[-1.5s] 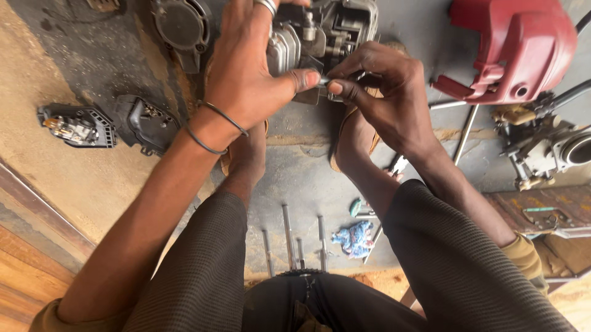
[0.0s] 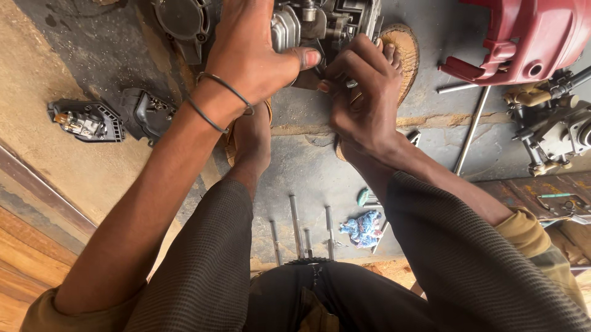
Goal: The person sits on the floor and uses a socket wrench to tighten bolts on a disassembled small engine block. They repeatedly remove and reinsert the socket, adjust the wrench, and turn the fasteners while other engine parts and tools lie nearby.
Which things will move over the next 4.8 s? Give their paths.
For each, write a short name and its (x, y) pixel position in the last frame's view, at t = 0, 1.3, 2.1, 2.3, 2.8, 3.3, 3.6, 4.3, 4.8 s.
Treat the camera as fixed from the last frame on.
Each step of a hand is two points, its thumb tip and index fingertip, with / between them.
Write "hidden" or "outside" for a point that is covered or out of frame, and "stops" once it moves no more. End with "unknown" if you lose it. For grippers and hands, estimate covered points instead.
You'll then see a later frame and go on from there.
small metal engine block: (319, 28) (321, 21) (314, 21) (309, 19) (296, 26) (290, 16) (301, 30) (291, 34) (300, 35)
black rubber spark plug cap: hidden hidden hidden hidden (326, 77) (350, 92) (351, 97) (461, 105) (404, 92)
black ignition wire with metal spring clip: hidden hidden hidden hidden hidden hidden hidden (349, 98) (362, 91)
left hand: (310, 55)/outside (311, 41)/outside (294, 26)/outside (287, 19)/outside (285, 16)/outside (324, 84)/(329, 55) (322, 92)/(317, 109) (323, 93)/(321, 103) (332, 90)/(334, 91)
right hand: (333, 86)/(338, 82) (341, 58)/(358, 39) (304, 78)/(316, 55) (300, 67)/(307, 63) (333, 78)/(340, 66) (348, 104)/(351, 78) (333, 107)/(336, 81) (413, 113)/(417, 86) (369, 110)/(377, 83)

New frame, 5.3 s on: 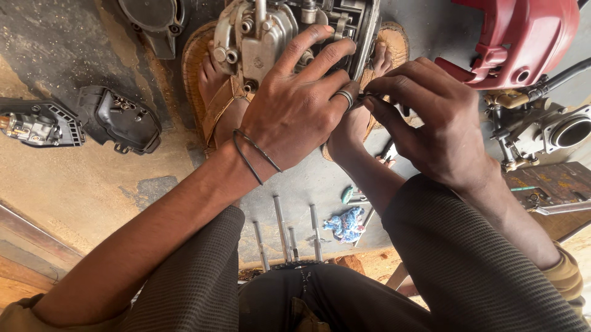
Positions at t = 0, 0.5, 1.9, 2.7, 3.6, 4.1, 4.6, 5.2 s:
small metal engine block: (297, 32) (300, 36) (305, 35) (307, 32) (324, 39) stops
black rubber spark plug cap: (406, 107) (413, 105) (425, 63) (396, 90) (292, 41) (274, 47) (296, 47) hidden
black ignition wire with metal spring clip: (361, 96) (362, 97) (345, 97) (357, 93) (354, 92) (332, 64) hidden hidden
left hand: (337, 92)/(342, 88) (336, 91)/(346, 85) (334, 96)/(347, 87) (363, 109)/(364, 68) (307, 57)/(307, 30) (294, 45)/(298, 31) (306, 59)/(314, 50) (308, 66)/(298, 67)
right hand: (368, 102)/(371, 90) (372, 101)/(374, 87) (400, 81)/(412, 51) (391, 112)/(400, 72) (353, 107)/(342, 91) (332, 78)/(338, 70) (326, 80)/(325, 73) (320, 90)/(330, 83)

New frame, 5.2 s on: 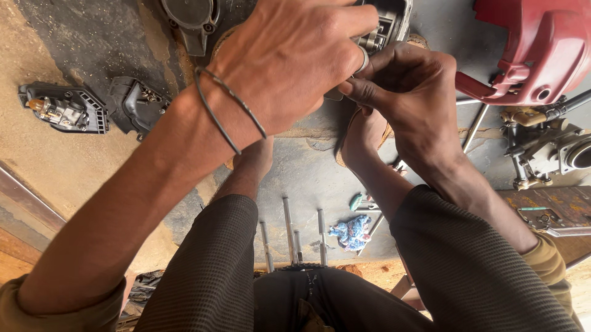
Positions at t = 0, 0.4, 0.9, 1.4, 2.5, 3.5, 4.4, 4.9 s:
left hand: (336, 63)/(327, 63) (331, 51)/(327, 57) (331, 59)/(343, 54) (331, 52)/(323, 56) (334, 66)/(307, 59) (336, 81)/(336, 77) (325, 63)/(334, 45) (310, 90)/(297, 88)
right hand: (346, 87)/(356, 80) (347, 82)/(354, 82) (338, 95)/(362, 82) (345, 94)/(357, 88) (351, 103)/(358, 72) (373, 107)/(370, 87) (371, 100)/(356, 89) (390, 92)/(387, 73)

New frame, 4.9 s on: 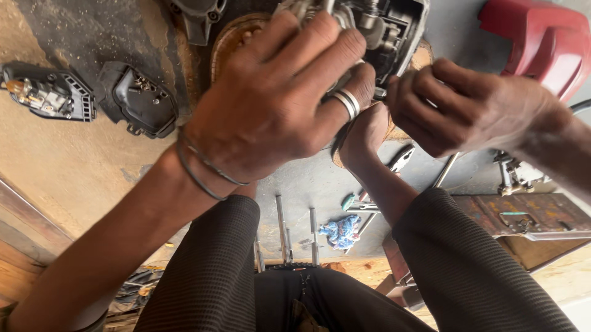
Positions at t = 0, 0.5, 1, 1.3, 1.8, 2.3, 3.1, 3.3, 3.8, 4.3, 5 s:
left hand: (336, 89)/(322, 85) (366, 102)/(345, 112) (353, 97)/(348, 91) (366, 95)/(361, 73) (352, 122)/(346, 103) (371, 119)/(344, 124) (335, 134)/(298, 129) (334, 123)/(298, 122) (336, 105)/(334, 100) (360, 82)/(337, 99) (361, 77)/(336, 89)
right hand: (404, 94)/(404, 75) (408, 120)/(394, 120) (366, 103)/(361, 122) (369, 100)/(358, 103) (393, 83)/(384, 88) (398, 86)/(387, 70) (356, 97)/(373, 101) (367, 90)/(366, 95) (376, 98)/(361, 90) (392, 84)/(403, 56) (381, 92)/(385, 67)

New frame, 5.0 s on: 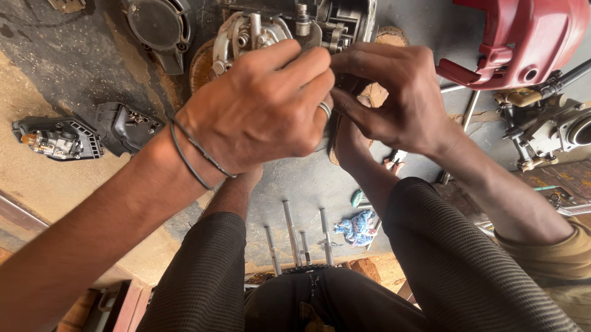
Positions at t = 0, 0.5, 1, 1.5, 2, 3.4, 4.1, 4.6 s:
left hand: (303, 84)/(280, 100) (306, 82)/(287, 89) (315, 82)/(298, 81) (307, 79)/(293, 80) (310, 83)/(277, 92) (279, 76)/(278, 73) (280, 71)/(279, 72) (287, 64)/(286, 70)
right hand: (335, 93)/(332, 69) (331, 103)/(329, 73) (331, 103)/(330, 73) (326, 101)/(326, 80) (332, 109)/(333, 101) (308, 101)/(314, 103) (311, 98)/(312, 93) (316, 92)/(317, 90)

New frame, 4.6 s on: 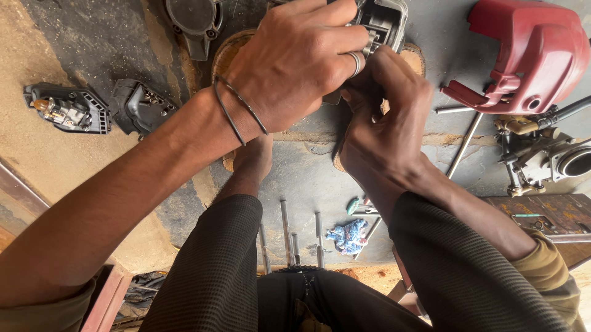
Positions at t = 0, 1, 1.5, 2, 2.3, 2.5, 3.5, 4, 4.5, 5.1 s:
left hand: (337, 58)/(336, 63) (336, 51)/(333, 54) (345, 62)/(336, 72) (342, 82)/(336, 83) (335, 85)/(339, 75) (344, 88)/(340, 78) unknown
right hand: (356, 89)/(361, 87) (328, 89)/(336, 85) (347, 89)/(355, 83) (352, 96)/(350, 89) (354, 96)/(354, 86) (363, 90)/(363, 74) (304, 120)/(299, 92) unknown

